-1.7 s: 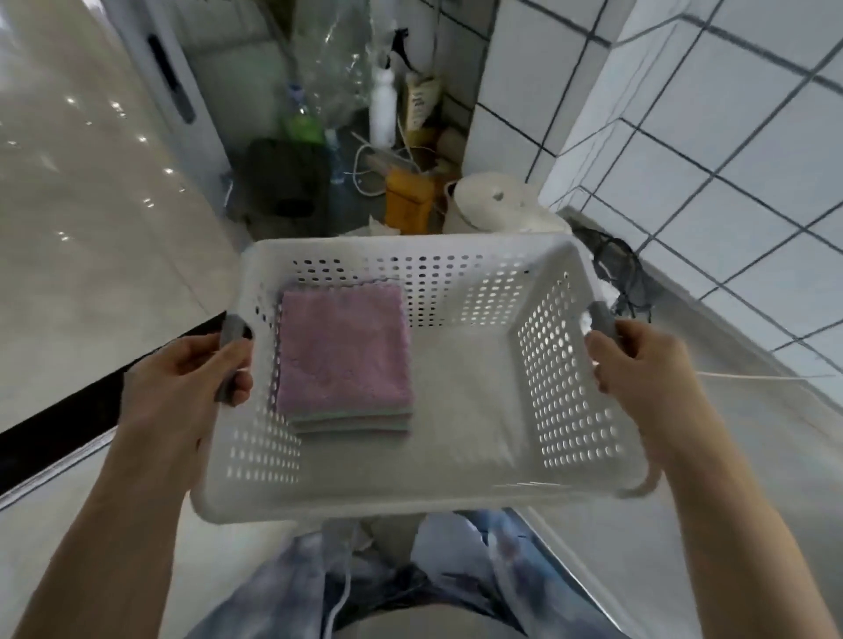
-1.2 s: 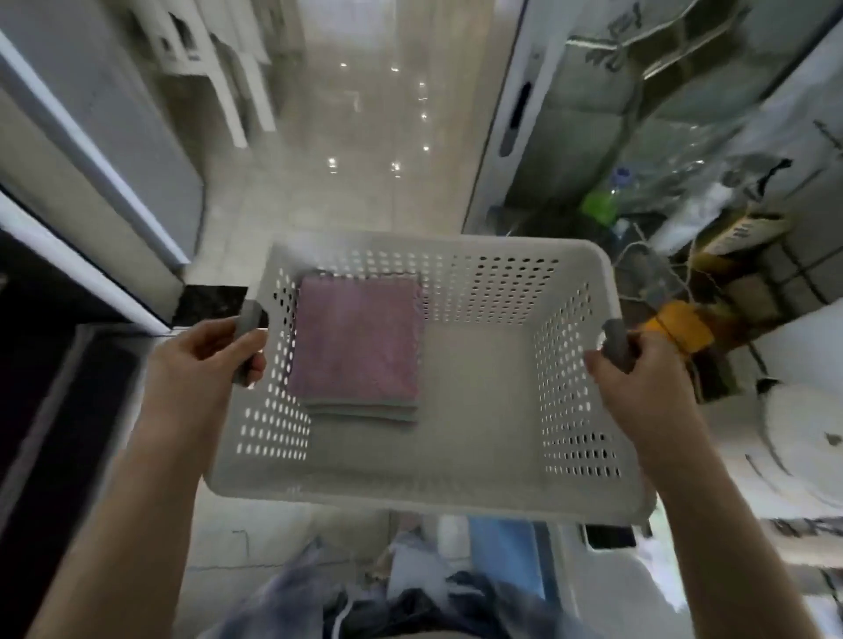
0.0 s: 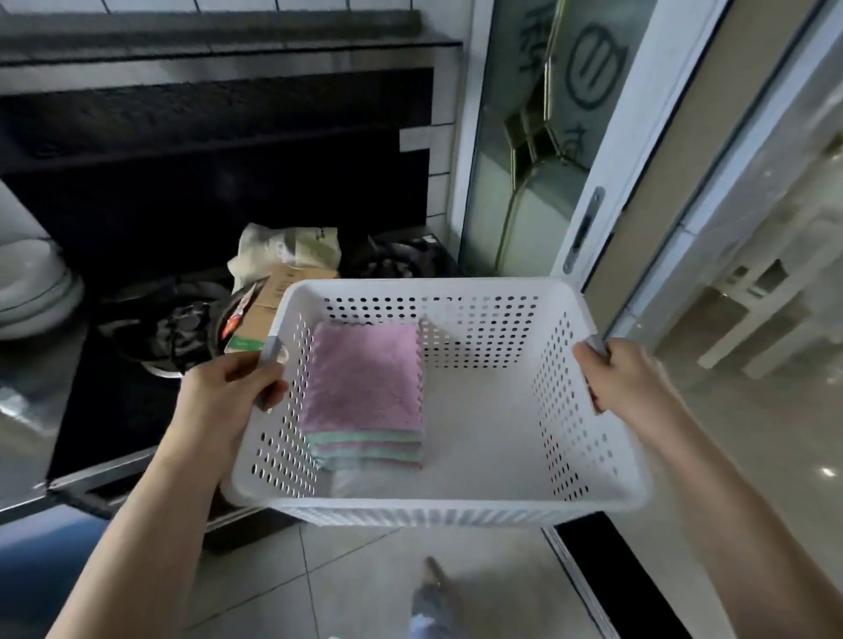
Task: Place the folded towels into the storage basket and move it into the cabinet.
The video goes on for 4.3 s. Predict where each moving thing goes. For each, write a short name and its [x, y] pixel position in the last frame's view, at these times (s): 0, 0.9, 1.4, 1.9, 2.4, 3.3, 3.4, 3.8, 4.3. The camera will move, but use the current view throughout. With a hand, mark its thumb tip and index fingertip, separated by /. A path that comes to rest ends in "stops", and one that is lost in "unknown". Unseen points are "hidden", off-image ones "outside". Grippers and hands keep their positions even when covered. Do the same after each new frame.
white perforated basket with folded towels: [435, 399] [362, 71] outside outside outside outside outside outside outside
left hand: [279, 367]/[281, 366] outside outside outside outside outside unknown
right hand: [579, 344]/[600, 382] outside outside outside outside outside outside outside unknown

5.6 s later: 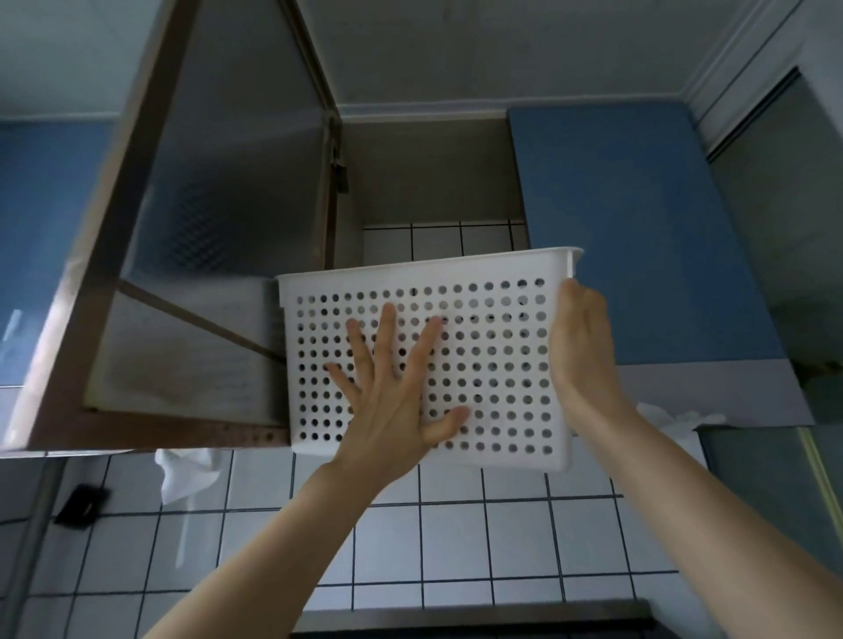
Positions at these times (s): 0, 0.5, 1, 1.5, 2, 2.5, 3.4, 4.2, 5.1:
white perforated basket with folded towels: [428, 362] [429, 377] [455, 375] [477, 377] [463, 378] [479, 363] [406, 360] [402, 368] [369, 364]
blue cabinet door: [204, 244] [204, 244] [204, 244] [204, 244] [204, 244] [204, 244] [204, 244] [204, 244] [229, 199]
left hand: [475, 408]/[435, 318] [479, 418]/[434, 334] [413, 366]/[357, 308] [520, 413]/[427, 321] [541, 456]/[457, 339] [456, 418]/[386, 320] [373, 387]/[353, 346] [388, 392]/[358, 358] [130, 468]/[102, 448]
right hand: [571, 281]/[546, 299] [565, 315]/[531, 339] [566, 324]/[567, 298] [555, 349]/[566, 296] [596, 345]/[575, 348] [586, 366]/[578, 385] [466, 358]/[478, 347] [453, 376]/[463, 367] [95, 437]/[86, 321]

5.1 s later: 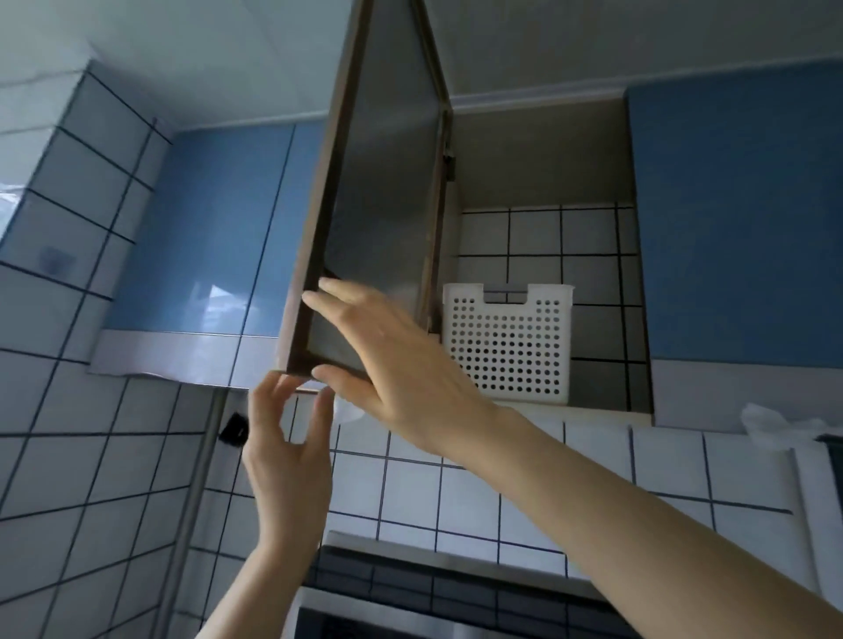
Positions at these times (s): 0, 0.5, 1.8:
blue cabinet door: [375, 198] [424, 196] [529, 267]
left hand: [324, 394]/[308, 378] [330, 392]/[349, 365] [521, 433]/[536, 428]
right hand: [319, 368]/[313, 292] [386, 368]/[374, 310] [617, 402]/[631, 372]

